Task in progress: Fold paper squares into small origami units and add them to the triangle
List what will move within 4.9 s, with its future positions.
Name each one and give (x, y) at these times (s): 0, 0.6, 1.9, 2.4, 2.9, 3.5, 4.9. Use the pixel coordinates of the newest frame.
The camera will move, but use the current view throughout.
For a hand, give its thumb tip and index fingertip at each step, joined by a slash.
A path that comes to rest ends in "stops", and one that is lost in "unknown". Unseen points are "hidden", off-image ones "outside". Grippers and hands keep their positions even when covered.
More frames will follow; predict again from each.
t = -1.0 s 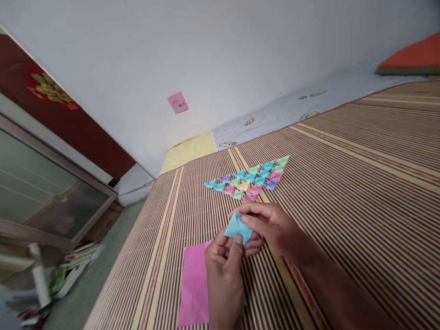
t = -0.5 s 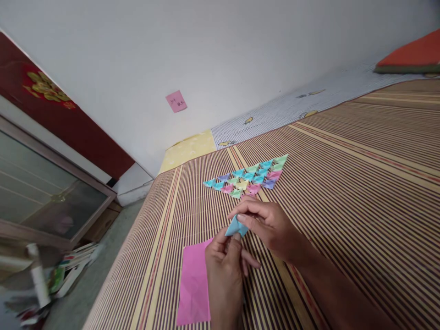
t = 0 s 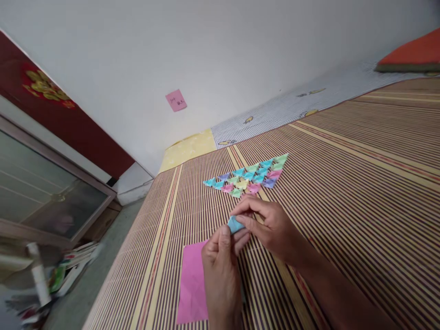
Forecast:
left hand: (227, 223)/(240, 221) (238, 228)/(242, 224) (240, 230)/(235, 226) (233, 236)/(231, 226) (225, 234)/(220, 222) (224, 235)/(221, 225) (224, 227)/(222, 229)
right hand: (239, 216)/(233, 220) (237, 216)/(232, 221) (236, 217)/(241, 224) (238, 211)/(236, 216) (240, 221)/(234, 214) (237, 226)/(233, 218) (233, 217)/(238, 226)

